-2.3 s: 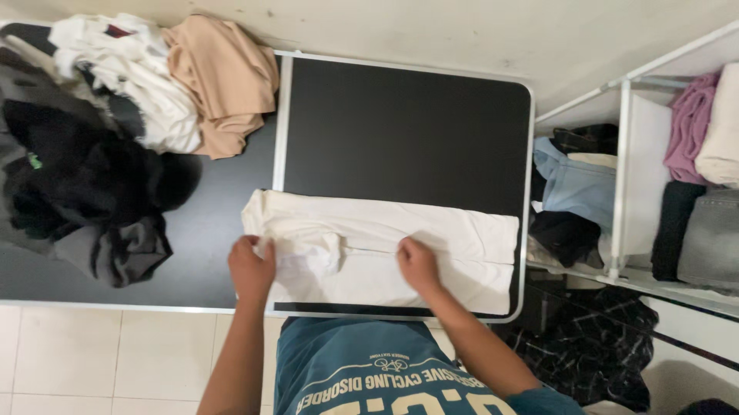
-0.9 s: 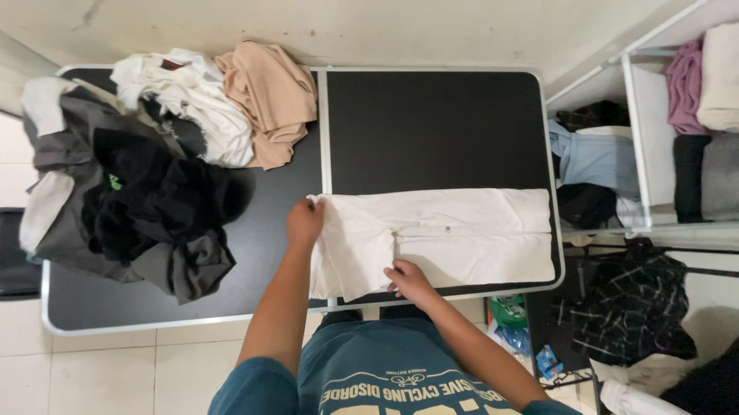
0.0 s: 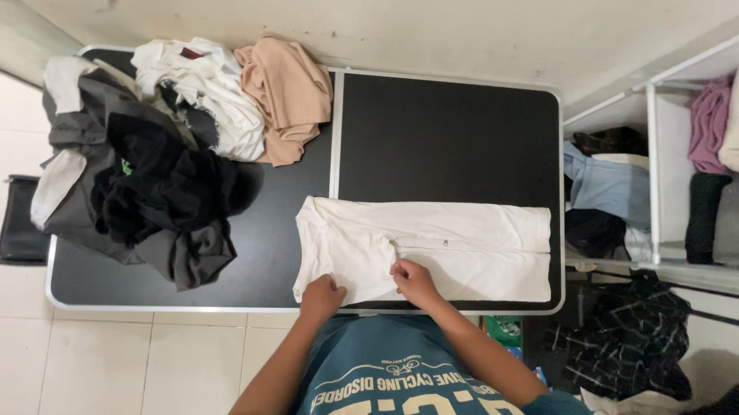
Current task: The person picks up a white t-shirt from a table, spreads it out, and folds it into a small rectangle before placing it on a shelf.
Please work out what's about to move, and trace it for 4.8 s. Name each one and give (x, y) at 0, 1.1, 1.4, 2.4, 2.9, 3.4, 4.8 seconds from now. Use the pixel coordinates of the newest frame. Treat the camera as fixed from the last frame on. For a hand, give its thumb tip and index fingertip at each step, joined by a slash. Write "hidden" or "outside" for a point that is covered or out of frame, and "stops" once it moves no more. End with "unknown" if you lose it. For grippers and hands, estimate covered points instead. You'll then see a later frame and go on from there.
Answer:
plain white t-shirt: (423, 251) (412, 255) (414, 257) (438, 220) (446, 209) (440, 212) (414, 228)
left hand: (341, 289)/(332, 291) (373, 235)/(366, 210) (373, 234)/(366, 209) (425, 193)/(420, 170) (446, 254)/(446, 221) (419, 274)/(415, 241) (383, 345)/(373, 331)
right hand: (395, 275)/(393, 274) (399, 249)/(398, 220) (476, 246)/(482, 221) (479, 281)/(502, 250) (475, 284)/(501, 254) (456, 300)/(482, 270) (452, 335)/(450, 324)

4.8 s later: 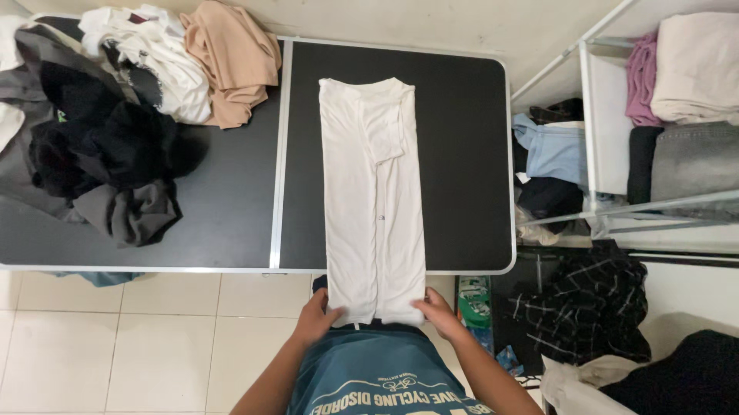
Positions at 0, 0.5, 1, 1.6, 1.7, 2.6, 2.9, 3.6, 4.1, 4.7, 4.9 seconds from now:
plain white t-shirt: (372, 198) (370, 175) (370, 171) (367, 186) (368, 183) (370, 171) (370, 171) (369, 170) (368, 160) (371, 147) (367, 149)
left hand: (342, 310)/(334, 298) (315, 246)/(312, 236) (331, 248)/(329, 248) (319, 263)/(327, 261) (317, 254)/(326, 253) (330, 221)/(327, 227) (331, 221)/(325, 222) (364, 225)/(353, 194) (328, 196)/(328, 187) (368, 161)/(360, 135) (367, 166)/(351, 139)
right hand: (412, 300)/(411, 292) (432, 240)/(424, 240) (419, 251)/(420, 249) (429, 249)/(418, 250) (435, 235)/(423, 241) (419, 205)/(422, 213) (413, 208)/(425, 200) (379, 218)/(382, 186) (412, 189)/(417, 175) (380, 152)/(383, 127) (375, 155)/(377, 125)

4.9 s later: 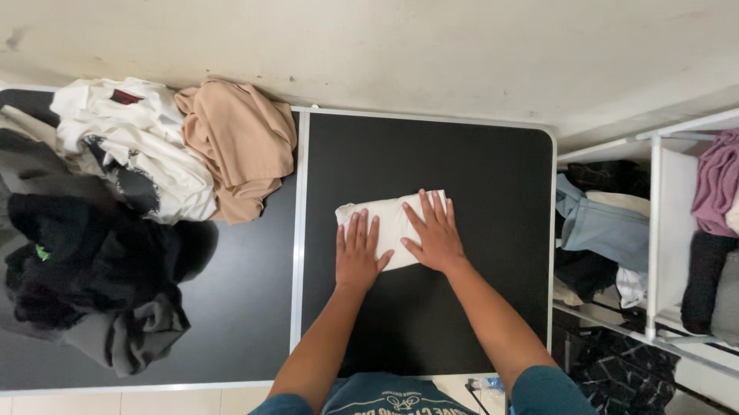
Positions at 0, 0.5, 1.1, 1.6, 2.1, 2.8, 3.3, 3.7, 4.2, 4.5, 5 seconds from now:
plain white t-shirt: (393, 231) (391, 230) (402, 259) (408, 284) (428, 307) (569, 346) (734, 337) outside outside outside outside
left hand: (392, 249)/(374, 216) (389, 252)/(372, 219) (420, 319)/(398, 249) (370, 279)/(351, 268) (383, 297)/(386, 273) (522, 300)/(546, 288) (697, 276)/(726, 265) outside outside outside outside
right hand: (401, 238)/(405, 203) (439, 220)/(459, 206) (415, 271)/(412, 263) (444, 296)/(459, 295) (468, 300)/(453, 290) (625, 347)/(597, 317) (737, 389)/(729, 381) outside outside outside outside

